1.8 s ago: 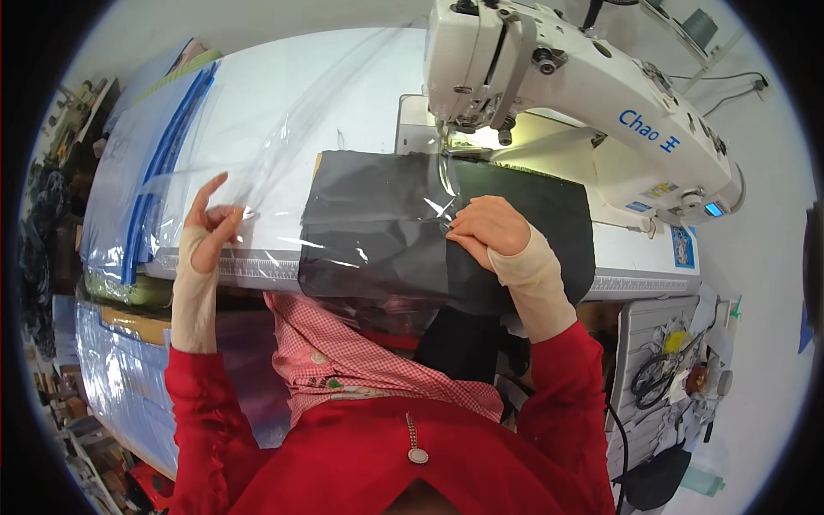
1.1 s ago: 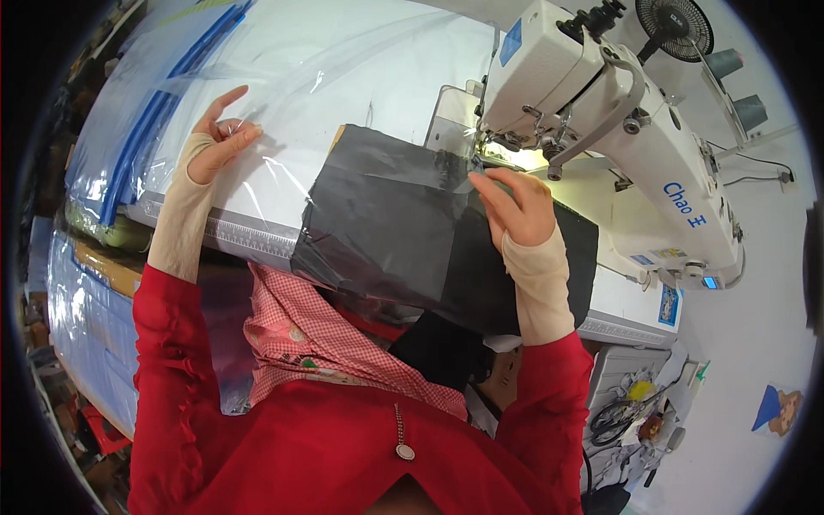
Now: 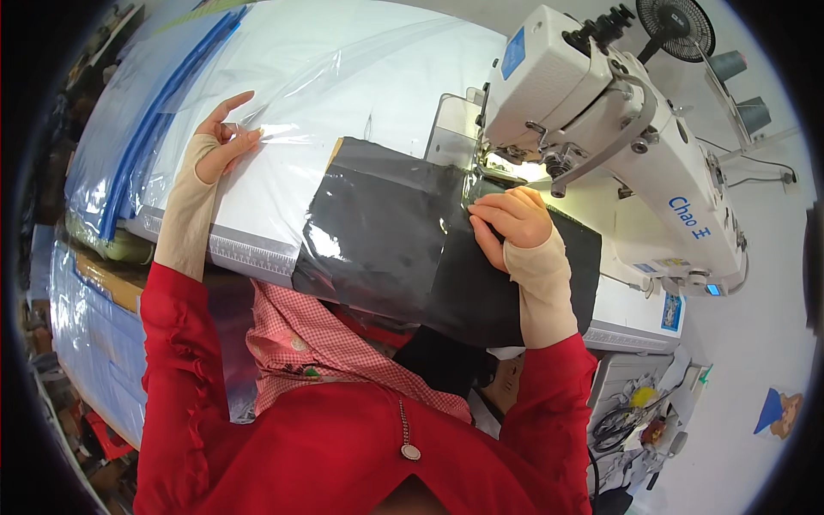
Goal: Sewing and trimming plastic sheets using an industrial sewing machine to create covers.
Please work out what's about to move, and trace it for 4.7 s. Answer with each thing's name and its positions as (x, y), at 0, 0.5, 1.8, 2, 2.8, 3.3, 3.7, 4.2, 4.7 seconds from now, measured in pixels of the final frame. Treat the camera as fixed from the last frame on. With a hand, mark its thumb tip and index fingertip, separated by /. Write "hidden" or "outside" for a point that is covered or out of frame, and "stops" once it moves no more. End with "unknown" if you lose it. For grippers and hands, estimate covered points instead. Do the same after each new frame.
clear plastic cover with gray trim: (358, 167) (363, 157) (335, 150) (338, 148) (332, 179) (323, 162) (325, 176) (327, 178) (342, 180)
left hand: (259, 133)/(253, 97) (271, 107)/(262, 76) (286, 107)/(300, 97) (288, 63)/(291, 56) (362, 381)/(370, 353) (431, 183)/(458, 171) (449, 189)/(467, 171) (459, 195)/(477, 175) (463, 188)/(479, 174)
right hand: (481, 220)/(480, 212) (485, 213)/(480, 203) (393, 236)/(411, 178) (356, 191)/(398, 141) (404, 304)/(372, 293) (446, 198)/(436, 196) (457, 209)/(452, 210) (430, 298)/(428, 299) (437, 315)/(435, 309)

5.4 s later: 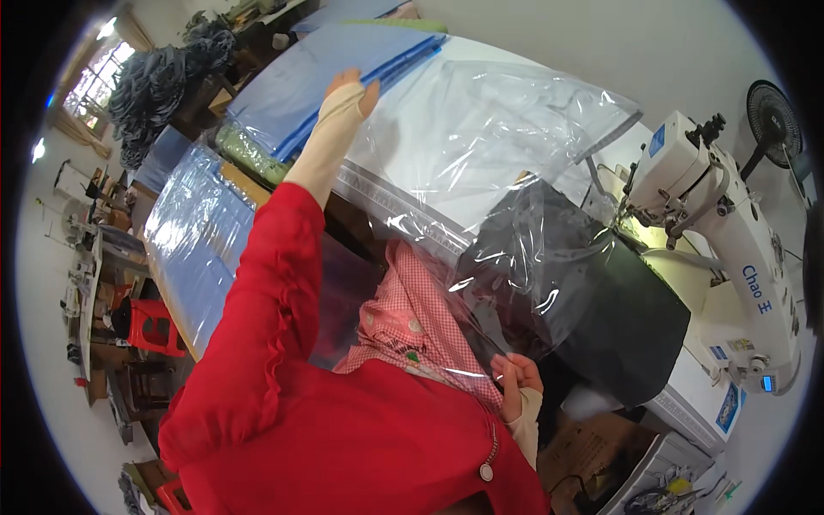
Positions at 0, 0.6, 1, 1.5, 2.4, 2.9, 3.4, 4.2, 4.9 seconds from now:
clear plastic cover with gray trim: (496, 200) (468, 192) (433, 223) (433, 264) (452, 234) (480, 190) (503, 179) (506, 186) (501, 181)
left hand: (388, 87)/(369, 80) (290, 74)/(292, 75) (170, 190)/(178, 188) (175, 188)/(181, 188) (191, 180)/(198, 174) (235, 113)/(241, 112) (329, 73)/(312, 50) (457, 256)/(502, 196) (535, 305)/(564, 300)
right hand: (507, 365)/(509, 355) (494, 370)/(489, 363) (511, 409)/(528, 379) (489, 445)/(496, 439) (489, 476)/(485, 457) (550, 401)/(545, 384) (573, 344)/(568, 332) (562, 340)/(560, 329) (561, 342)/(558, 329)

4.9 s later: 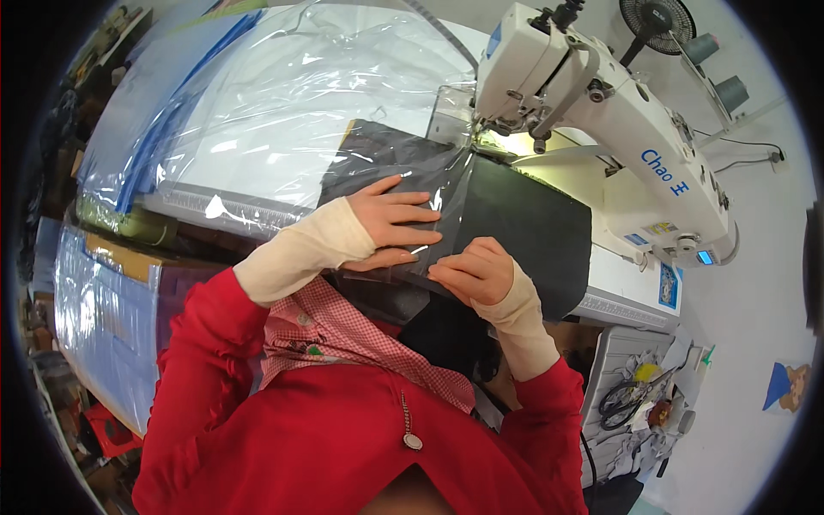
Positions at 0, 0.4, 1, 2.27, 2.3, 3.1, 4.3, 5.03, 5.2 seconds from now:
clear plastic cover with gray trim: (322, 142) (337, 129) (336, 115) (319, 117) (309, 122) (282, 218) (241, 252) (219, 194) (239, 165)
left hand: (405, 256)/(435, 239) (397, 242)/(429, 239) (427, 146)/(446, 142) (229, 81)/(231, 82) (231, 79)/(229, 83) (194, 125)/(193, 92) (240, 283)/(266, 252) (247, 203)/(273, 177) (274, 167)/(265, 120)
right hand: (451, 282)/(440, 272) (453, 271)/(447, 263) (462, 228)/(462, 221) (415, 247)/(416, 225) (392, 253)/(394, 220) (384, 281)/(365, 277) (311, 247)/(301, 230) (345, 260)/(366, 229) (344, 264)/(347, 258)

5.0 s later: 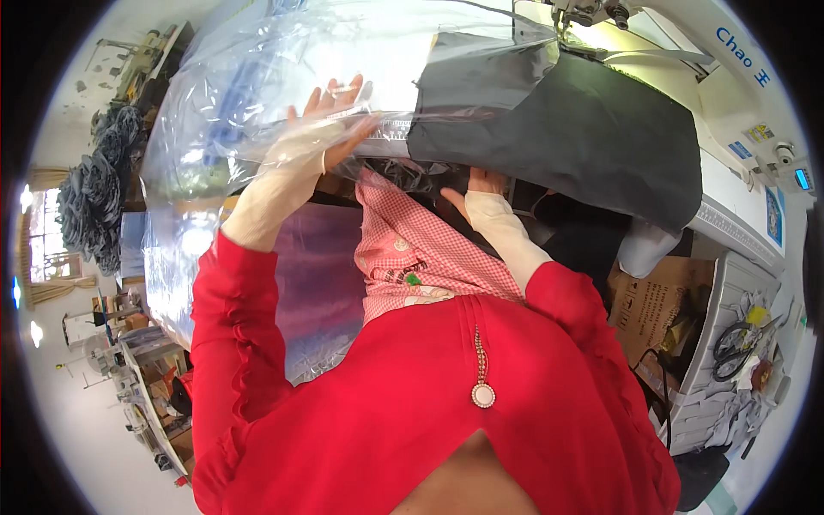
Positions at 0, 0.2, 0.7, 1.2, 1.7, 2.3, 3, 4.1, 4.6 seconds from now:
clear plastic cover with gray trim: (309, 129) (326, 99) (378, 74) (423, 69) (402, 86) (380, 80) (396, 89) (404, 58) (405, 56)
left hand: (339, 131)/(363, 100) (362, 93)/(344, 57) (461, 19)/outside (460, 100)/(444, 51) (475, 58)/(471, 28) (384, 172)/(378, 134) (315, 147)/(285, 87) (497, 82)/(512, 67) (545, 69)/(555, 59)
right hand: (450, 185)/(469, 151) (450, 186)/(452, 180) (549, 154)/(545, 171) (591, 106)/(599, 121) (586, 75)/(593, 91) (588, 89)/(579, 84) (654, 165)/(644, 161) (562, 86)/(577, 86) (559, 81)/(564, 74)

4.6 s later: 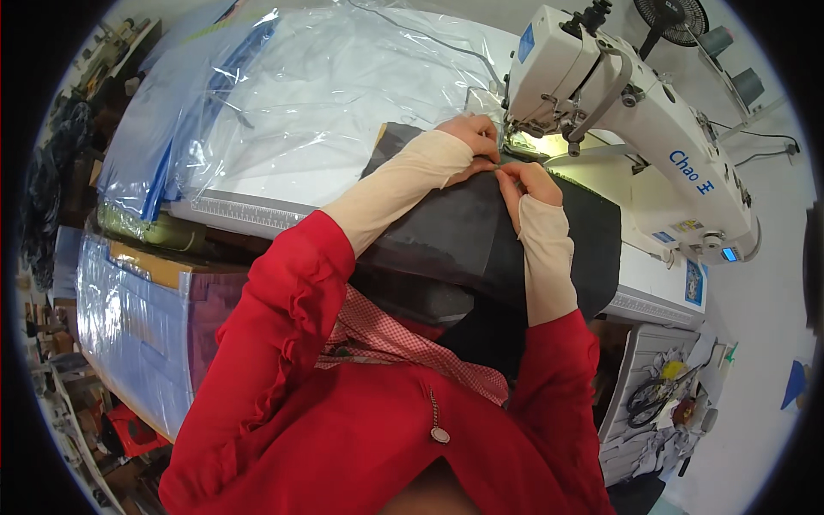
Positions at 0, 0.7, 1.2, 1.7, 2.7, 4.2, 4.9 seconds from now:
clear plastic cover with gray trim: (354, 135) (358, 137) (360, 142) (363, 138) (370, 149) (347, 138) (359, 168)
left hand: (487, 163)/(499, 155) (476, 189)/(491, 185) (487, 176)/(494, 168) (486, 180)/(502, 179) (474, 182)/(494, 161) (473, 204)/(495, 191) (311, 243)/(321, 222)
right hand: (498, 178)/(505, 172) (503, 200)/(501, 184) (499, 214)/(495, 198) (502, 209)/(500, 189) (426, 319)/(421, 313) (501, 180)/(503, 156) (504, 178)/(505, 161)

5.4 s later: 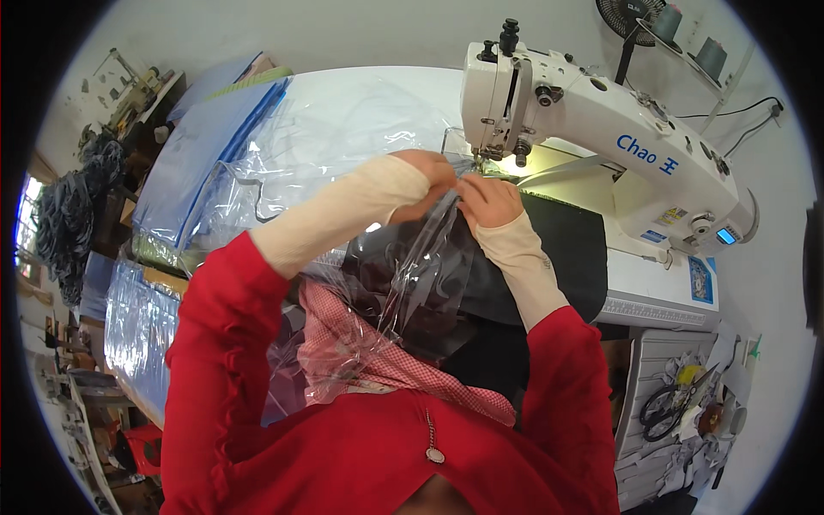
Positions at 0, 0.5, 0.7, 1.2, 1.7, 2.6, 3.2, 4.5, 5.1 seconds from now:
clear plastic cover with gray trim: (335, 245) (338, 250) (337, 247) (340, 247) (340, 246) (346, 249) (348, 243) (347, 243) (353, 274)
left hand: (439, 196)/(447, 191) (450, 185)/(471, 178) (462, 188)/(472, 180) (470, 211)/(458, 198) (467, 189)/(466, 182) (465, 189)/(470, 186) (466, 201)/(474, 191) (469, 189)/(469, 181) (286, 223)/(294, 180)
right hand: (467, 204)/(464, 187) (471, 218)/(470, 213) (471, 221)/(472, 216) (481, 222)/(482, 211) (479, 211)/(475, 190) (480, 216)/(477, 196) (468, 241)/(467, 233) (480, 224)/(480, 220) (441, 338)/(437, 325)

